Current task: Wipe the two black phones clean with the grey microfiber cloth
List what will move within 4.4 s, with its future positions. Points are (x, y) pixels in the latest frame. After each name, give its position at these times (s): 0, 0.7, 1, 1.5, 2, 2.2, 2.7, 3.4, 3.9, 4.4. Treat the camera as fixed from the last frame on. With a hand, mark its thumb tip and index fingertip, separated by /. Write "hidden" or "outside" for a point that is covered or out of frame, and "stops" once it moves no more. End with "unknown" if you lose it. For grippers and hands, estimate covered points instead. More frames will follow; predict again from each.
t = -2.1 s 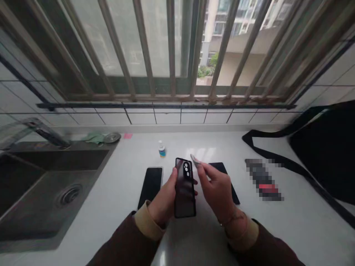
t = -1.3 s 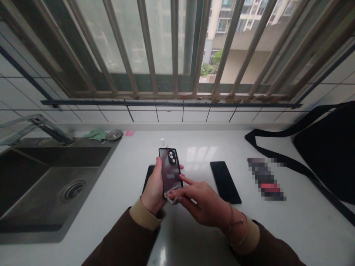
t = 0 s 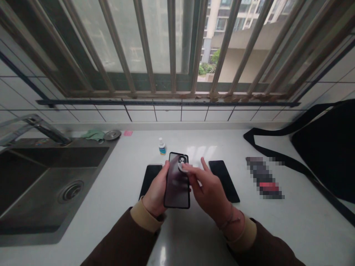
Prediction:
translucent black phone case: (177, 182) (171, 181) (172, 182) (169, 178) (170, 177) (173, 178) (178, 184) (172, 172) (189, 189) (187, 199)
grey microfiber cloth: (183, 167) (179, 200) (195, 171) (172, 198) (171, 188) (174, 189) (184, 168) (178, 198) (196, 167) (194, 161)
left hand: (171, 162)/(188, 166) (168, 162)/(183, 170) (170, 163)/(184, 171) (166, 162)/(179, 168) (166, 162)/(181, 168) (166, 161)/(181, 168) (175, 164)/(188, 167) (164, 160)/(178, 167) (188, 172)/(192, 167) (185, 170)/(203, 187)
right hand: (190, 175)/(182, 169) (182, 204)/(178, 212) (202, 164)/(196, 169) (177, 204)/(168, 206) (177, 195)/(168, 193) (183, 186)/(176, 189) (188, 176)/(181, 174) (178, 187)/(175, 195) (206, 157)/(198, 161) (203, 160)/(195, 165)

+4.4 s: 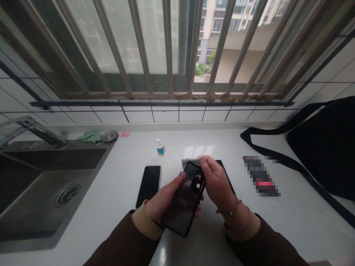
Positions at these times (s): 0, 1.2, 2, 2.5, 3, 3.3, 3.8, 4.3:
translucent black phone case: (185, 199) (173, 177) (182, 194) (171, 180) (180, 190) (170, 180) (181, 204) (175, 186)
grey microfiber cloth: (192, 161) (166, 194) (186, 162) (163, 206) (191, 159) (176, 179) (203, 161) (183, 165)
left hand: (183, 170)/(200, 187) (169, 161)/(178, 170) (178, 166)/(191, 164) (163, 162)/(178, 160) (174, 163)/(190, 164) (161, 161)/(176, 159) (181, 169)/(196, 182) (169, 163)/(182, 164)
right hand: (200, 160)/(193, 166) (176, 205)/(166, 207) (195, 167)/(188, 162) (173, 215)/(160, 215) (198, 167)/(191, 159) (181, 190)/(170, 183) (214, 159)/(203, 158) (192, 171)/(183, 164)

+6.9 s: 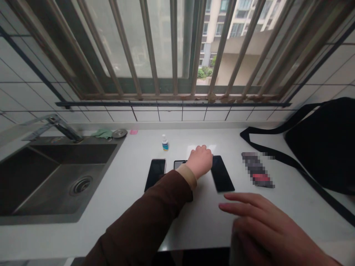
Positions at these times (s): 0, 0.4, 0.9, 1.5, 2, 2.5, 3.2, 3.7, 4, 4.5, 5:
grey microfiber cloth: (236, 248) (227, 221) (228, 220) (228, 162) (181, 205) (176, 208) (181, 180) (188, 180) (191, 180) (189, 189) (189, 194)
large black phone: (222, 174) (221, 173) (224, 178) (198, 192) (183, 191) (181, 195) (183, 215) (181, 214) (184, 212) (179, 196) (165, 190)
left hand: (211, 155)/(208, 156) (221, 155)/(215, 154) (233, 163)/(222, 158) (186, 163)/(203, 171) (172, 167)/(194, 176) (172, 172)/(191, 177) (178, 173)/(196, 175) (176, 173)/(199, 191) (181, 177)/(195, 186) (163, 175)/(172, 174) (141, 185)/(165, 171)
right hand: (238, 233)/(224, 224) (229, 212)/(224, 211) (233, 214)/(226, 212) (231, 168)/(225, 164) (186, 256)/(175, 211) (181, 259)/(169, 215) (184, 194)/(173, 180) (188, 182)/(186, 182) (191, 179)/(190, 176) (184, 192)/(184, 196) (187, 197)/(180, 197)

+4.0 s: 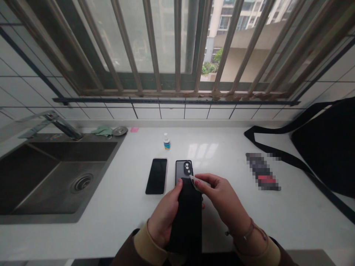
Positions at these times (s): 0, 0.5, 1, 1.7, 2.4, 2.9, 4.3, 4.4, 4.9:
grey microfiber cloth: (194, 183) (192, 192) (192, 197) (195, 183) (178, 228) (196, 235) (187, 181) stops
large black phone: (186, 216) (181, 199) (167, 193) (186, 207) (184, 202) (184, 209) (185, 178) stops
left hand: (183, 179)/(197, 188) (165, 177)/(174, 175) (142, 188)/(167, 173) (171, 176)/(187, 174) (170, 176)/(191, 182) (170, 180)/(188, 181) (183, 203)/(183, 187) (182, 202)/(183, 186) (186, 192)/(184, 184)
right hand: (194, 181)/(193, 177) (187, 196)/(187, 198) (190, 201)/(183, 200) (202, 187)/(193, 178) (192, 250)/(174, 243) (216, 250)/(200, 242) (190, 176)/(187, 179) stops

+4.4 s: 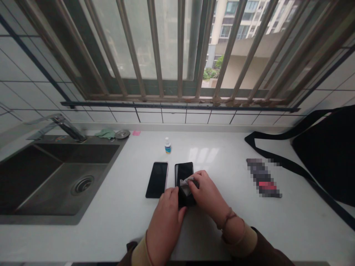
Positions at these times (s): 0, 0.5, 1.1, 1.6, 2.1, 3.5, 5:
grey microfiber cloth: (187, 185) (190, 185) (188, 218) (185, 215) (193, 181) (202, 156) (202, 154)
large black phone: (185, 182) (185, 181) (185, 181) (185, 181) (185, 180) (184, 173) (184, 173)
left hand: (181, 207)/(183, 191) (186, 196)/(184, 188) (190, 211)/(187, 221) (188, 222)/(183, 231) (190, 181)/(179, 169) (193, 211)/(196, 197) (201, 168)/(201, 163)
right hand: (190, 181)/(187, 182) (192, 180)/(189, 183) (184, 231)/(181, 214) (188, 214)/(187, 223) (194, 179)/(192, 185) (204, 151)/(204, 154) (205, 159)/(205, 163)

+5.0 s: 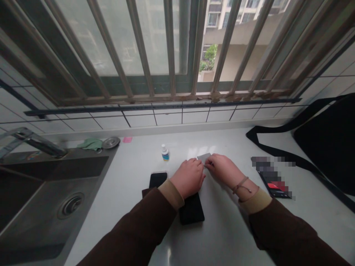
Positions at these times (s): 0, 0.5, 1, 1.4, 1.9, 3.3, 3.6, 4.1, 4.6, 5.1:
grey microfiber cloth: (204, 159) (203, 161) (186, 157) (189, 158) stops
large black phone: (191, 207) (191, 207) (191, 207) (191, 207) (199, 200) (205, 195) (223, 210) (216, 210) (212, 204) (213, 206)
black phone with pale case: (157, 182) (157, 182) (157, 182) (157, 182) (157, 182) (157, 182) (157, 182) (157, 182) (159, 191) (167, 186)
left hand: (206, 176)/(205, 169) (201, 178)/(198, 173) (182, 198)/(182, 188) (189, 232)/(185, 200) (201, 229)/(184, 190) (209, 221)/(204, 211) (223, 240)/(216, 227) (208, 223)/(202, 208) (165, 199)/(152, 182) (169, 191)/(160, 174)
right hand: (208, 163)/(208, 168) (203, 167)/(204, 168) (188, 161)/(187, 164) (187, 170)/(191, 170) (195, 163)/(193, 167) (212, 181)/(200, 193) (223, 167)/(212, 185) (213, 171)/(207, 177) (211, 171)/(210, 174) (209, 174)/(212, 176)

